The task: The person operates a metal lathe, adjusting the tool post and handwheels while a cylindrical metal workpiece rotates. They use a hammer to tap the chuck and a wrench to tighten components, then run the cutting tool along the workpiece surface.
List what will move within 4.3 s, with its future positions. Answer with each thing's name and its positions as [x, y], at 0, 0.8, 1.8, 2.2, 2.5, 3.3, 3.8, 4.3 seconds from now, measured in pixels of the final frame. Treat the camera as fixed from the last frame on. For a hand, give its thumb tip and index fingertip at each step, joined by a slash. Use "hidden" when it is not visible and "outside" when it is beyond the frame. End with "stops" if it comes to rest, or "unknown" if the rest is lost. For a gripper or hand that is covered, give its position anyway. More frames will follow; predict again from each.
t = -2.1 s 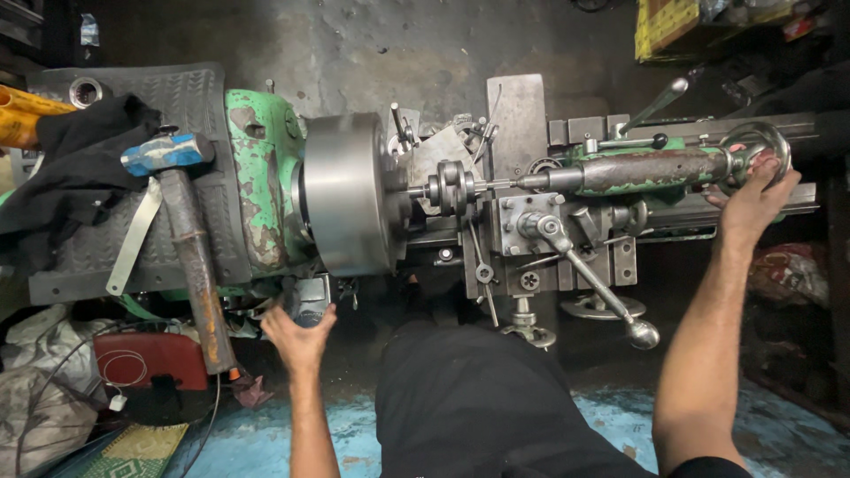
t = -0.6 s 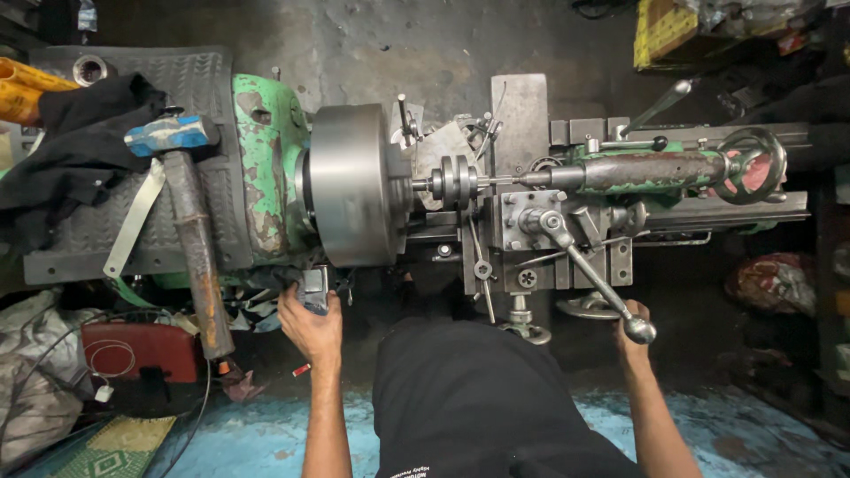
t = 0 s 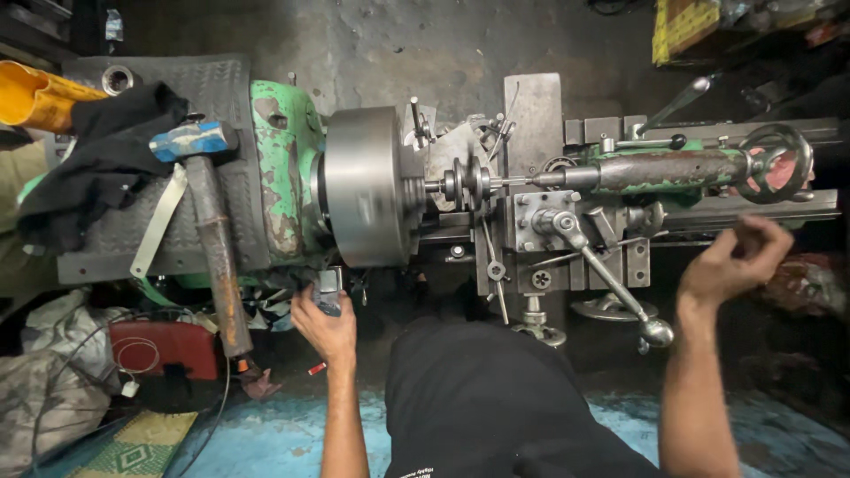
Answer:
left hand: [342, 294]/[308, 286] [365, 267]/[359, 253] [349, 229]/[345, 208] [351, 229]/[339, 206] [336, 209]/[328, 181] [357, 262]/[341, 266] [342, 226]/[324, 215] [348, 242]/[338, 230]
right hand: [729, 232]/[743, 219] [654, 138]/[648, 129] [643, 149]/[627, 150] [643, 147]/[626, 150] [641, 148]/[626, 151] [641, 148]/[624, 146] [641, 147]/[624, 144] [619, 175]/[622, 143]

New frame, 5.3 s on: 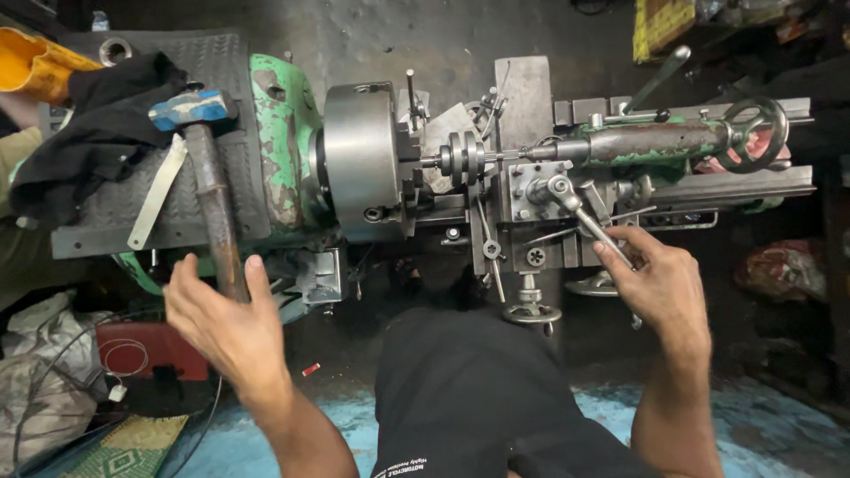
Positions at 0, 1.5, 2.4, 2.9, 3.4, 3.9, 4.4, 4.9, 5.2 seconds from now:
blue-headed hammer: [212, 186] [198, 188] [527, 212] [714, 215] [510, 200] [275, 155] [216, 173] [223, 182] [223, 182]
ball-ended tool post lever: [602, 239] [592, 123] stops
left hand: [262, 261]/[202, 260] [248, 270]/[235, 274] [400, 170]/[378, 143] [398, 156]/[382, 134] [416, 217]/[398, 187] [304, 239]/[258, 207] [255, 237]/[206, 206] [352, 267]/[341, 256] [337, 269]/[309, 264]
right hand: [600, 249]/[611, 232] [614, 123]/[623, 92] [510, 197]/[515, 191] [682, 184]/[692, 162] [492, 185]/[494, 179] [744, 184]/[735, 177] [775, 169]/[772, 167] [783, 161]/[784, 151] [795, 144]/[781, 142]

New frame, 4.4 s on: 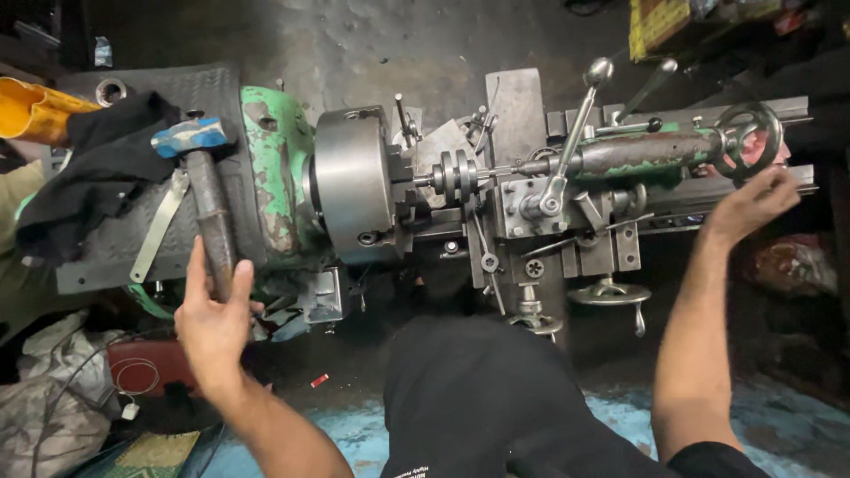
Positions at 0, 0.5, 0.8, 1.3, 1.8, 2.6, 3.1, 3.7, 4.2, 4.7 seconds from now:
tailstock handwheel: [748, 139] [757, 132] [763, 131] [756, 133] [745, 133] stops
left hand: [249, 269]/[200, 242] [350, 290]/[338, 280] [336, 288]/[308, 286] [310, 291]/[291, 289] [339, 302]/[291, 283] [346, 296]/[302, 287] [344, 293]/[300, 287] [340, 285]/[309, 278] [331, 159]/[330, 125] [331, 134]/[336, 106]
right hand: [774, 169]/[772, 166] [782, 160]/[783, 149] [794, 142]/[779, 140] [752, 150]/[785, 142] [692, 143]/[693, 131] [660, 129]/[650, 119] [490, 146]/[473, 137] [570, 128]/[548, 108] [634, 151]/[627, 144] [516, 156]/[490, 148]

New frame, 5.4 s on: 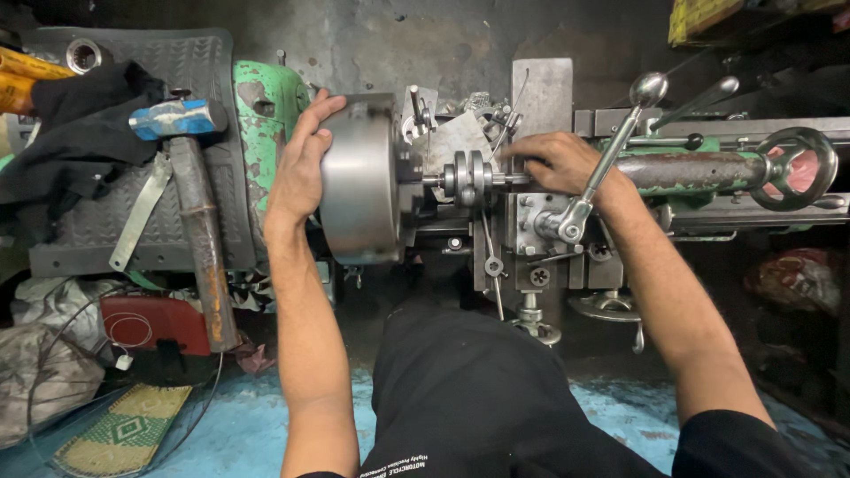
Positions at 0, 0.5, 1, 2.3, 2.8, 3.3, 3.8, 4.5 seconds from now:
left hand: [324, 135]/[341, 102] [323, 135]/[342, 104] [320, 134]/[341, 103] [342, 237]/[328, 226] [338, 95]/[310, 79] [328, 185]/[307, 169] [350, 260]/[335, 261] [355, 262]/[339, 244]
right hand: [532, 168]/[502, 156] [535, 166]/[505, 156] [548, 148]/[526, 144] [633, 151]/[623, 148] [628, 154]/[620, 152] [631, 153]/[622, 151] [630, 155]/[620, 151] [577, 286]/[593, 294]

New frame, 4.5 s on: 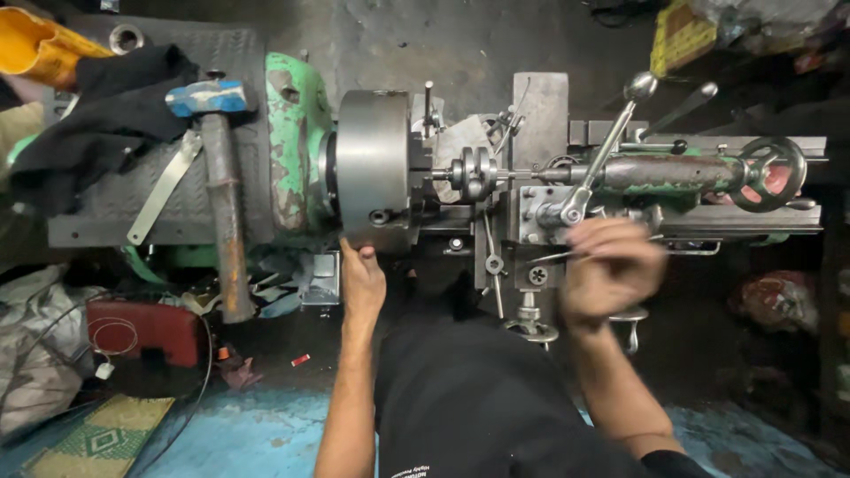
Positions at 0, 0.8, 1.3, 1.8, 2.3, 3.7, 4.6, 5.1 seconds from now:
blue-headed hammer: [223, 182] [246, 194] [509, 267] [577, 292] [611, 296] [479, 245] [223, 202] [223, 202]
flat metal strip: [163, 189] [163, 189] [163, 189] [167, 179] hidden [455, 218] [158, 187] [154, 194]
left hand: [369, 245]/[351, 231] [284, 300]/[285, 265] [177, 235]/[137, 214] [170, 228]/[133, 232] [279, 285]/[277, 277] [449, 243]/[448, 247] [155, 212]/[141, 201] [135, 285]/[128, 284]
right hand: [589, 248]/[605, 250] [358, 300]/[339, 291] [475, 280]/[479, 254] [554, 300]/[560, 273] [596, 305]/[591, 272] [461, 196]/[467, 199] [299, 268]/[280, 253] [674, 299]/[679, 296]

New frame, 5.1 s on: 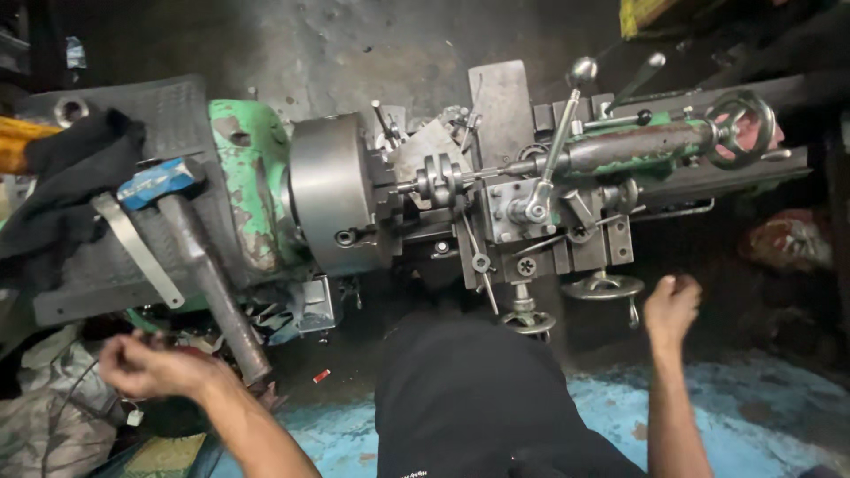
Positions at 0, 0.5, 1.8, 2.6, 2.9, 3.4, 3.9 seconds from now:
left hand: [130, 341]/[123, 341] [257, 327]/[255, 323] [332, 314]/[275, 300] [334, 301]/[289, 299] stops
right hand: [671, 275]/[677, 271] [581, 278]/[567, 289] [619, 234]/[623, 223] [594, 196]/[592, 182] [529, 151]/[522, 107] [485, 133]/[456, 95] [484, 140]/[465, 105]

